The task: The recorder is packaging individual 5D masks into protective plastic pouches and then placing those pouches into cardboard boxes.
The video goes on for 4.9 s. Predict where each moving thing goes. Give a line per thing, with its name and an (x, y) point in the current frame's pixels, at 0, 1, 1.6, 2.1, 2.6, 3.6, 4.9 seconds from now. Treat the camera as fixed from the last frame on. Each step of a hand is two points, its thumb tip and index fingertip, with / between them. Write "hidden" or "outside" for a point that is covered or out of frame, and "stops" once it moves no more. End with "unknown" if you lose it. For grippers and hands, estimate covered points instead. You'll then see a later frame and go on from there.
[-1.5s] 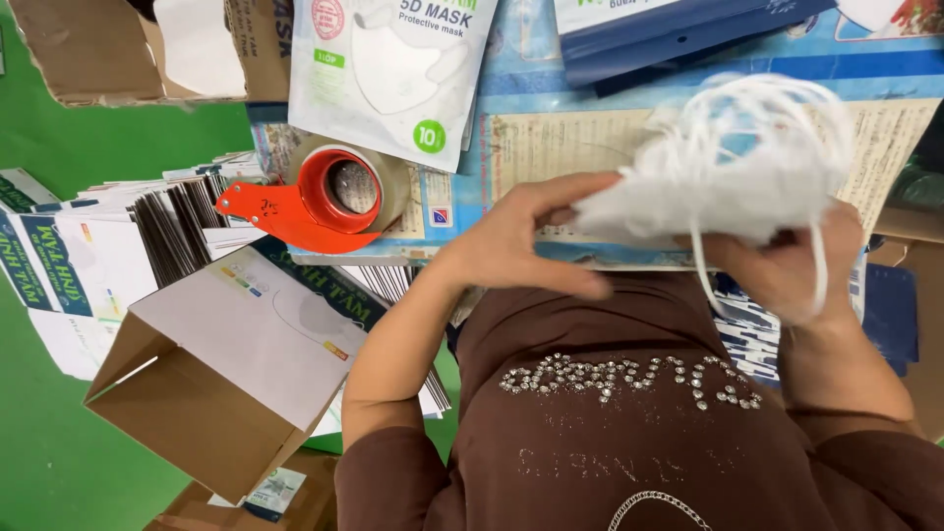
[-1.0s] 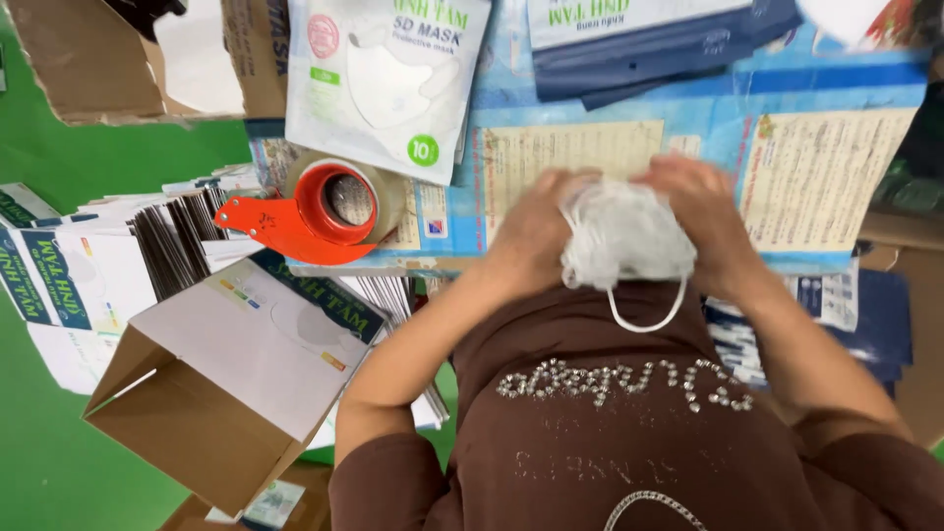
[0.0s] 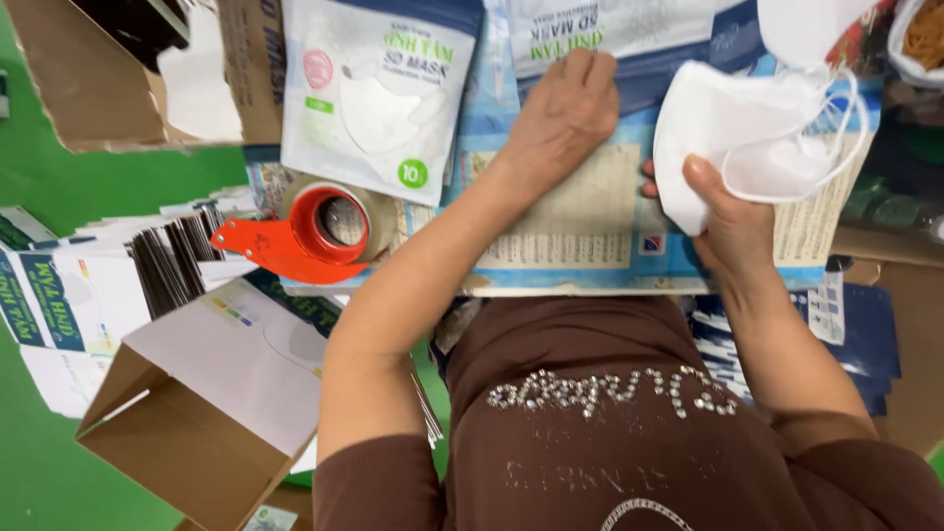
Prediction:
stack of white masks: (737, 136) (803, 268) hidden hidden hidden hidden hidden
white and navy mask pouch: (619, 32) (668, 155) (679, 297) (657, 333) (670, 286) (360, 108) (243, 40)
left hand: (593, 102)/(591, 94) (736, 235)/(744, 180) (738, 270)/(761, 243) (714, 314)/(729, 262) (800, 280)/(779, 258) (348, 67)/(279, 18) (481, 49)/(427, 4)
right hand: (693, 156)/(688, 126) (746, 218)/(784, 178) (685, 277)/(694, 271) (672, 274)/(700, 201) (800, 286)/(801, 255) (635, 259)/(636, 265) unknown

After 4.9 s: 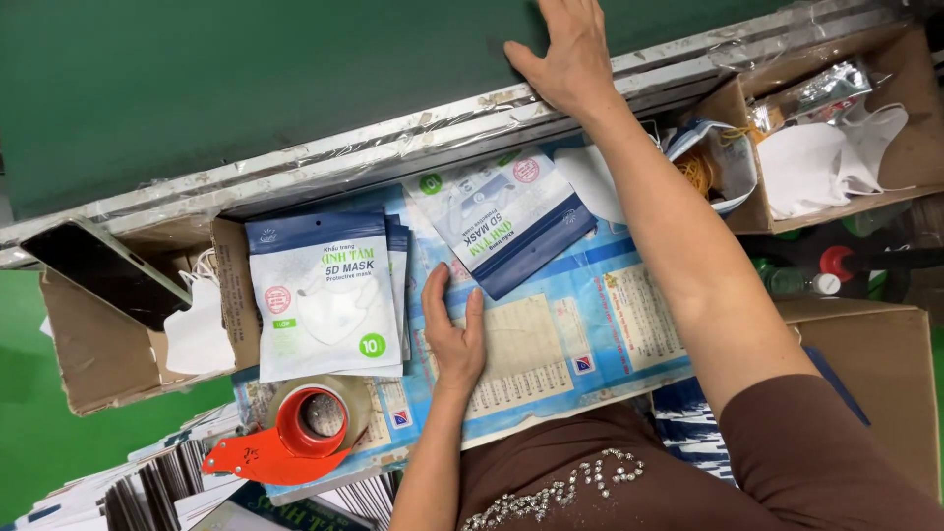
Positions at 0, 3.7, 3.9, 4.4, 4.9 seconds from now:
stack of white masks: hidden hidden (477, 195) (473, 295) (477, 316)
left hand: (476, 292)/(440, 267) (460, 289)/(439, 271) (459, 301)/(429, 266) (467, 316)/(458, 294) (470, 331)/(462, 311)

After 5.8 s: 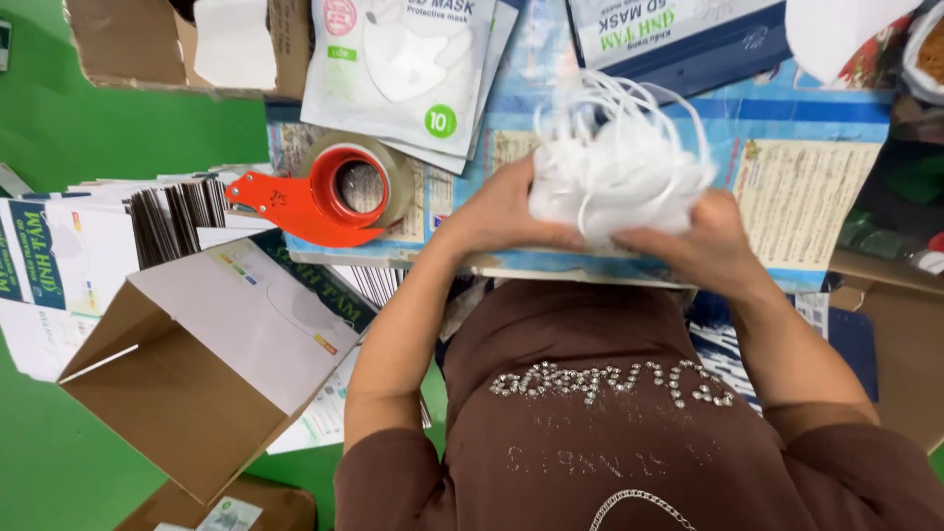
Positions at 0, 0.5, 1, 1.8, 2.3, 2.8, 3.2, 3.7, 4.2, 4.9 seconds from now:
stack of white masks: (617, 180) (594, 249) (632, 286) (734, 166) (719, 155) (717, 144) hidden hidden hidden hidden
white and navy mask pouch: (681, 30) (681, 30) (681, 30) (681, 30) (614, 63) hidden (686, 250) (735, 324) (786, 462) outside
left hand: (577, 242)/(581, 150) (582, 290)/(592, 253) (599, 273)/(621, 242) (611, 111)/(610, 101) (600, 110)/(599, 106) (629, 150)/(622, 146) (723, 274)/(717, 247) (764, 290)/(772, 232) (705, 290)/(692, 269) (477, 164)/(461, 153)
right hand: (640, 250)/(647, 198) (609, 273)/(615, 228) (623, 261)/(626, 191) (674, 181)/(674, 148) (660, 173)/(668, 134) (657, 161)/(650, 133) (687, 243)/(701, 203) (731, 282)/(734, 278) (700, 270)/(699, 244) (606, 242)/(598, 243)

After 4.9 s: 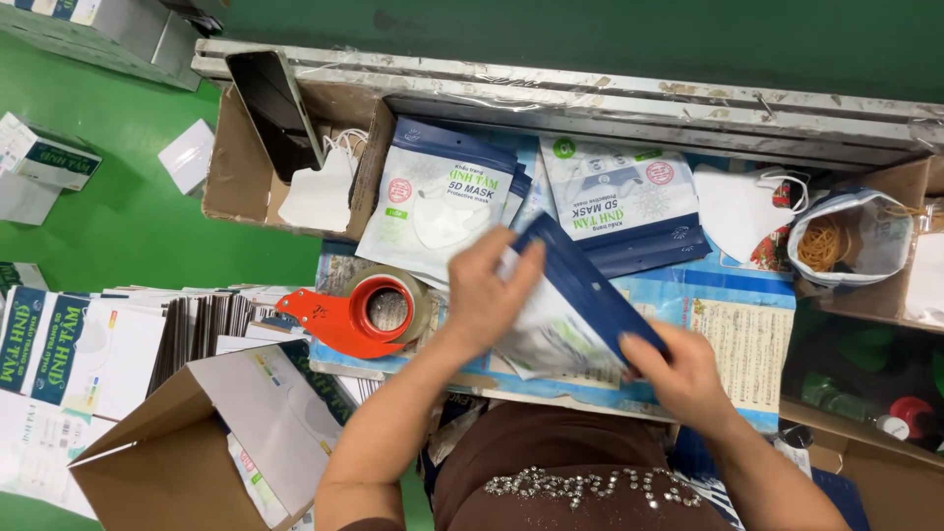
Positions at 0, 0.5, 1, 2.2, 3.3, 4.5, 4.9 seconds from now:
white and navy mask pouch: (568, 307) (457, 194) hidden hidden hidden hidden hidden
stack of filled mask pouches: (451, 211) (448, 191) (561, 256) (615, 338) (257, 457) (321, 460) hidden
white printed cardboard box: (214, 450) (214, 450) (214, 450) (214, 450) (214, 450) (267, 522) (285, 505)
left hand: (537, 247)/(525, 240) (437, 173)/(392, 156) (504, 296)/(488, 242) (554, 343)/(573, 309) (199, 474)/(185, 457) (238, 456)/(239, 461) (350, 508)/(296, 463)
right hand: (619, 334)/(611, 338) (491, 212)/(501, 198) (586, 324)/(598, 276) (641, 529)/(661, 431) (615, 354)/(607, 337) outside outside/(338, 495)

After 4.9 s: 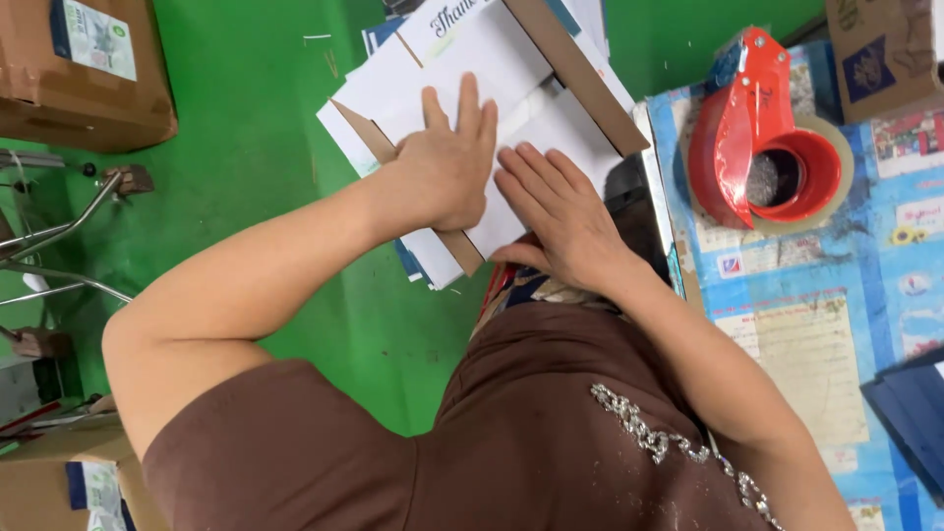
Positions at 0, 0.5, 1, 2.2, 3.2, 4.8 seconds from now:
white printed cardboard box: (494, 125) (496, 130) (499, 121) (483, 168) (495, 156) hidden
red tape dispenser: (764, 148) (764, 148) (751, 140) (529, 144) (461, 179) (713, 194)
left hand: (475, 188)/(478, 88) (451, 150)/(439, 97) (480, 41)/(431, 55) (447, 84)/(464, 100) (467, 97)/(462, 98) outside
right hand: (497, 262)/(503, 172) (512, 265)/(525, 152) (674, 203)/(736, 156) (586, 187)/(602, 125) (522, 169)/(539, 135) (686, 266)/(737, 202)

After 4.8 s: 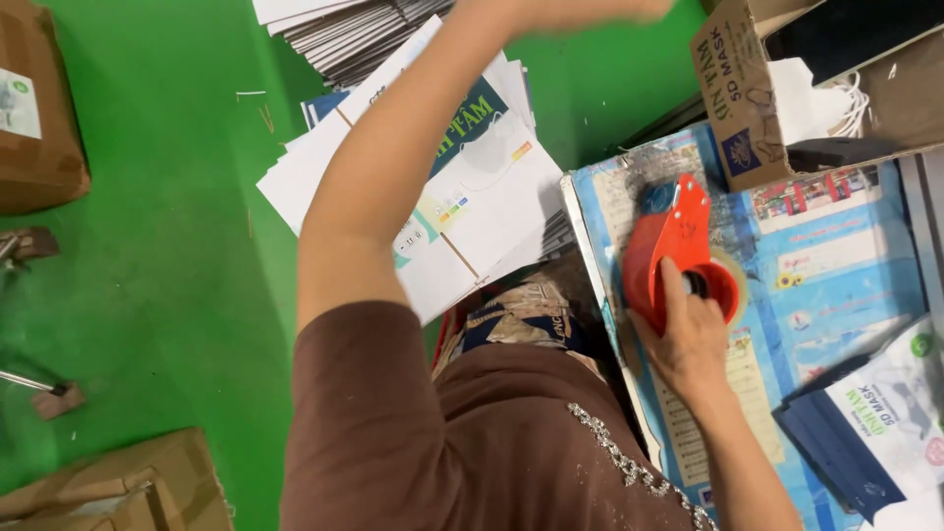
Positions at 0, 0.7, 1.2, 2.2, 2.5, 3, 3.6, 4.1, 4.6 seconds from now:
red tape dispenser: (679, 263) (699, 282) (699, 282) (699, 282) (699, 282) (699, 282) (699, 282) (682, 231) (390, 218)
white printed cardboard box: (443, 184) (422, 212) (416, 191) (485, 195) (461, 221) (402, 228) (431, 165) (436, 163) (423, 205)
left hand: (599, 8)/outside (354, 203)/(321, 185) (347, 212)/(336, 152) (353, 186)/(421, 108) (442, 309)/(429, 197) (426, 254)/(407, 194) (434, 72)/(391, 58) (413, 59)/(367, 60) (387, 98)/(376, 83)
right hand: (629, 315)/(668, 260) (475, 327)/(494, 274) (516, 275)/(532, 213) (617, 214)/(595, 133) (589, 214)/(566, 134) (446, 274)/(447, 200) (570, 252)/(586, 208) (717, 250)/(726, 230) (530, 210)/(535, 143)

